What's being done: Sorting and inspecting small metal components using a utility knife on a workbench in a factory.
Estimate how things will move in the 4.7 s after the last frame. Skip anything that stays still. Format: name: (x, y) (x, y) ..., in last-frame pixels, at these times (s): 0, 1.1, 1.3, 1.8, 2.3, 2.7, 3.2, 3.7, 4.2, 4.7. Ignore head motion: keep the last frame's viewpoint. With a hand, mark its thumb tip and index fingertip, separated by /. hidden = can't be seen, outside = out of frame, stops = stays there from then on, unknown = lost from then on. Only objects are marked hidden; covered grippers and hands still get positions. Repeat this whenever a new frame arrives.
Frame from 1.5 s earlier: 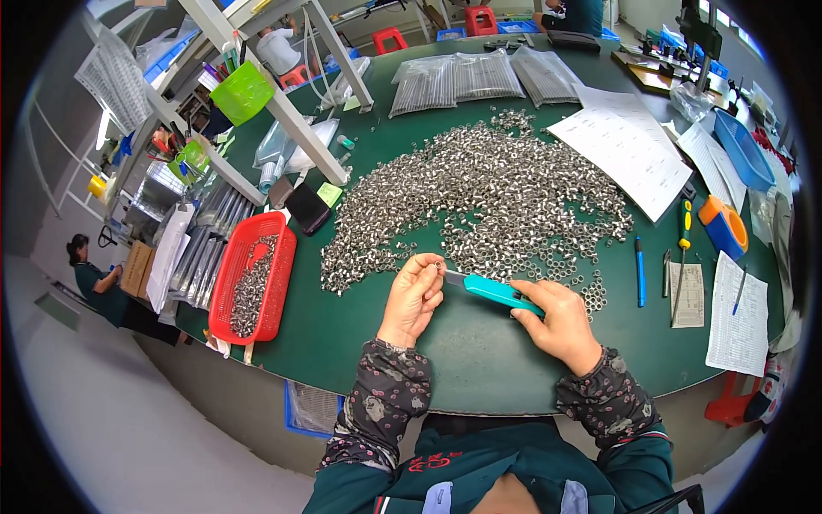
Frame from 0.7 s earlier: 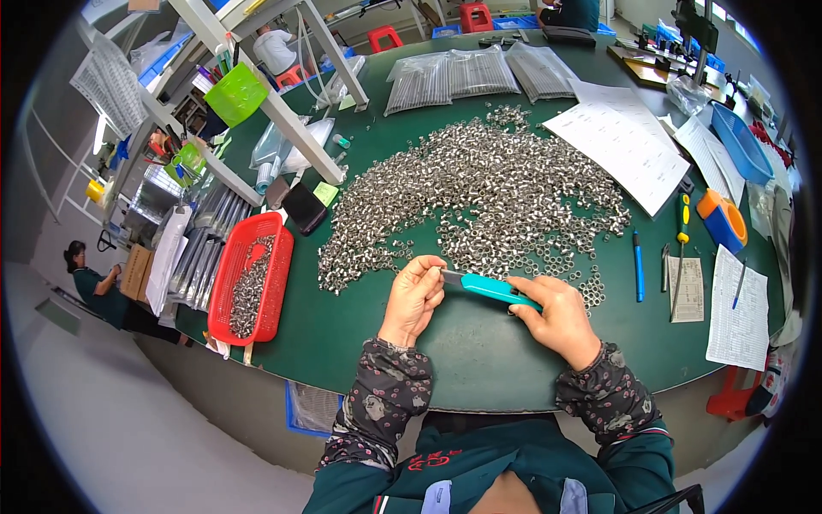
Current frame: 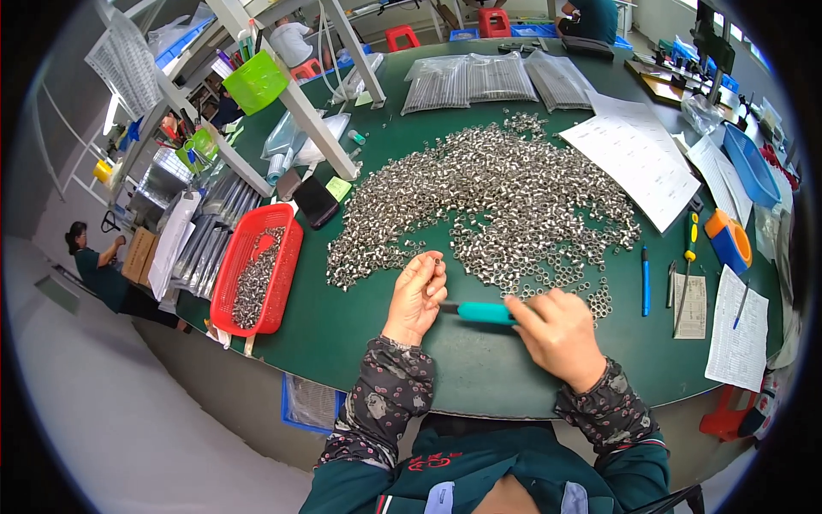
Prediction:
teal utility knife: (492, 312) (502, 295) (508, 282) (502, 297) (499, 295) (505, 281) (504, 287) (500, 295) stops
small metal ring: (437, 261) (453, 265) (445, 265) (453, 266) (447, 261) (446, 265) (451, 260) stops
left hand: (429, 261)/(437, 257) (449, 269)/(452, 264) (440, 265)/(445, 262) (446, 266)/(451, 263) (440, 264)/(444, 260) (438, 264)/(446, 262) (444, 265)/(447, 258) stops
right hand: (524, 328)/(514, 303) (522, 317)/(525, 293) (527, 311)/(532, 283) (519, 319)/(516, 299) (519, 317)/(519, 297) (525, 310)/(528, 284) (525, 312)/(527, 288) (520, 316)/(522, 294) stops

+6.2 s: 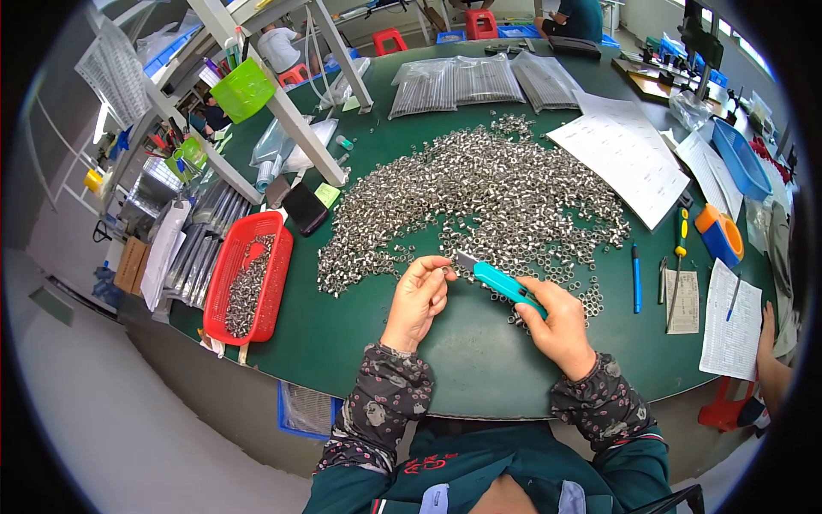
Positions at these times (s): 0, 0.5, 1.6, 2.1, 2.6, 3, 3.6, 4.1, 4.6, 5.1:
teal utility knife: (501, 283) (497, 288) (495, 294) (494, 295) (501, 281) (496, 289) (492, 295) (492, 292) (496, 288) (491, 301)
right hand: (521, 307)/(524, 284) (517, 312)/(518, 289) (517, 316)/(518, 290) (514, 314)/(512, 293) (520, 306)/(522, 282) (515, 312)/(515, 287) (511, 315)/(510, 294) (517, 314)/(517, 289) (516, 312)/(516, 289) (511, 319)/(508, 298)

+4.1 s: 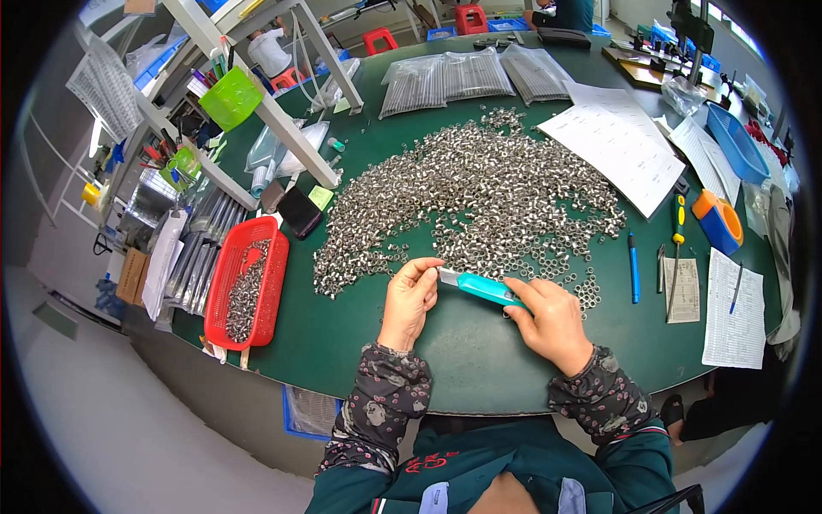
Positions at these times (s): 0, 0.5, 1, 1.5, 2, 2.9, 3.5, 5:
teal utility knife: (487, 288) (490, 284) (486, 296) (486, 294) (485, 292) (489, 286) (488, 295) (489, 316)
small metal ring: (438, 266) (435, 264) (436, 268) (436, 272) (436, 276) (435, 275) (435, 267) (421, 261)
left hand: (433, 272)/(440, 264) (427, 266)/(434, 262) (429, 267)/(434, 263) (429, 267)/(436, 269) (429, 266)/(435, 276) (426, 267)/(435, 277) (431, 270)/(433, 263) (416, 262)/(424, 257)
right hand: (512, 309)/(512, 283) (511, 307)/(511, 284) (507, 314)/(503, 293) (507, 312)/(505, 292) (509, 313)/(507, 289) (518, 305)/(514, 278) (508, 313)/(505, 291) (517, 323)/(502, 304)

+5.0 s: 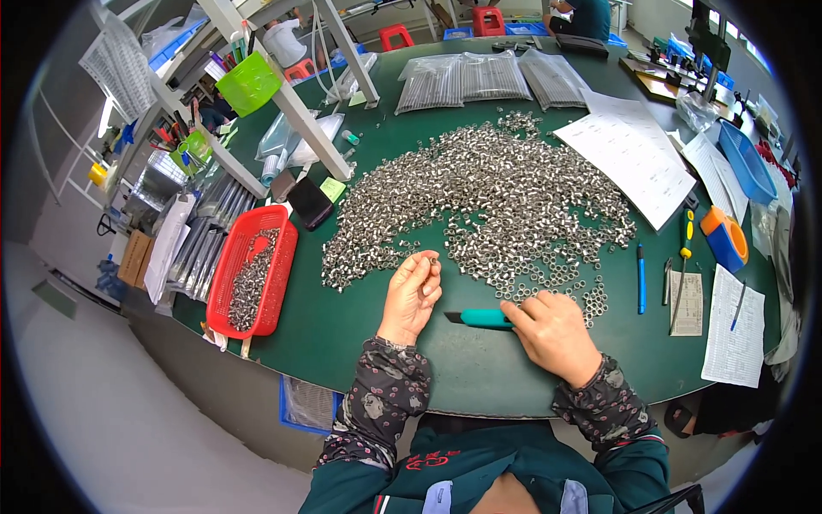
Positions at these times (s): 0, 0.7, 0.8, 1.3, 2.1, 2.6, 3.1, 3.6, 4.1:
teal utility knife: (496, 319) (499, 300) (502, 293) (496, 298) (497, 300) (498, 300) (497, 300) (509, 283) (492, 303)
small metal ring: (430, 260) (432, 262) (433, 263) (441, 268) (446, 279) (445, 280) (444, 281) (438, 281) (437, 285)
left hand: (426, 260)/(434, 256) (424, 262)/(434, 255) (424, 264)/(433, 259) (431, 263)/(442, 262) (439, 267)/(448, 273) (438, 266)/(448, 279) (436, 262)/(448, 281) (428, 260)/(439, 289) (428, 258)/(435, 291)
right hand: (523, 327)/(510, 308) (517, 320)/(526, 298) (519, 316)/(528, 295) (513, 321)/(520, 302) (514, 319)/(521, 302) (516, 318)/(524, 298) (516, 317)/(524, 300) (525, 306)/(537, 286) (516, 323)/(518, 303)

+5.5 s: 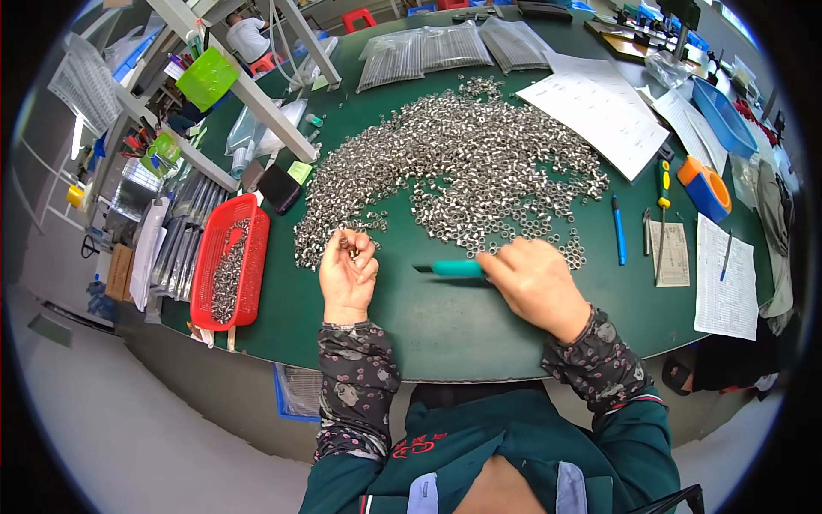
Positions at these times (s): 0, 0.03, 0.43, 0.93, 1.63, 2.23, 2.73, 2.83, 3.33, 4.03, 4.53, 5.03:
teal utility knife: (466, 269) (464, 258) (507, 203) (500, 212) (478, 252) (476, 253) (476, 252) (476, 252) (477, 252) (478, 253) (480, 258) (487, 263)
small metal ring: hidden hidden (466, 254) (423, 234) (420, 229) (424, 235) (423, 237) (423, 238) (424, 239) (425, 245) (427, 255) (434, 269)
left hand: (340, 228)/(354, 242) (339, 231)/(353, 241) (462, 258)/(454, 254) (415, 231)/(415, 233) (411, 231)/(417, 223) (415, 231)/(424, 229) (414, 230)/(424, 234) (415, 230)/(424, 234) (416, 229)/(426, 237) (414, 226)/(425, 243) (424, 238)/(426, 257) (438, 253)/(433, 269)
right hand: (501, 282)/(491, 261) (501, 279)/(492, 256) (521, 232)/(525, 206) (515, 242)/(523, 214) (499, 272)/(494, 247) (498, 271)/(492, 249) (499, 270)/(494, 248) (500, 270)/(495, 247) (500, 271)/(496, 246) (503, 271)/(498, 246) (508, 273)/(504, 245) (518, 271)/(508, 247)

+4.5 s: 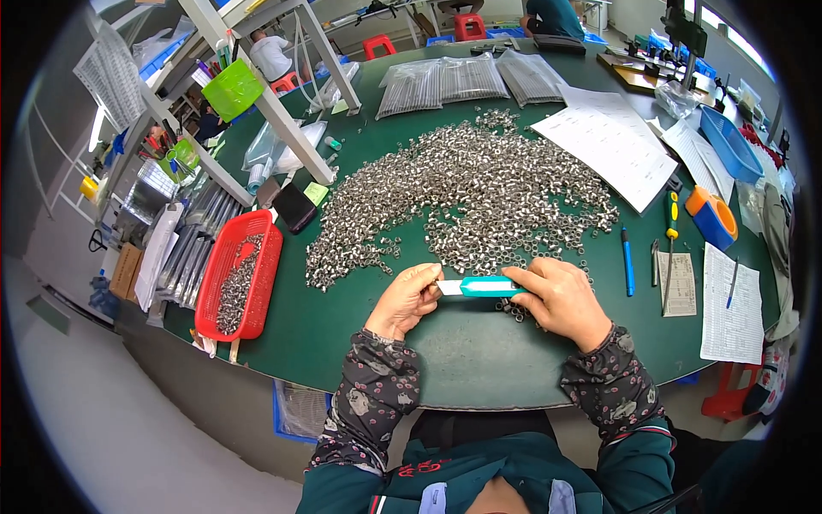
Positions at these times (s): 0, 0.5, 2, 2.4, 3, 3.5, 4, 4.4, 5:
teal utility knife: (489, 287) (497, 291) (490, 283) (492, 280) (500, 272) (488, 324) (494, 283) (490, 284) (493, 277)
small metal ring: (437, 283) (443, 296) (439, 266) (439, 267) (433, 258) stops
left hand: (434, 265)/(436, 284) (448, 281)/(442, 296) (434, 262)/(439, 259) (433, 263)/(441, 264) (420, 255)/(433, 261) (420, 255)/(429, 253) (425, 256)/(434, 256) (430, 260)/(436, 257) (424, 257)/(430, 259)
right hand: (517, 302)/(513, 275) (527, 300)/(518, 276) (513, 300)/(509, 281) (515, 298)/(513, 275) (524, 291)/(526, 263) (511, 329)/(508, 309) (512, 301)/(518, 280) (509, 302)/(513, 289) (512, 297)/(522, 276)

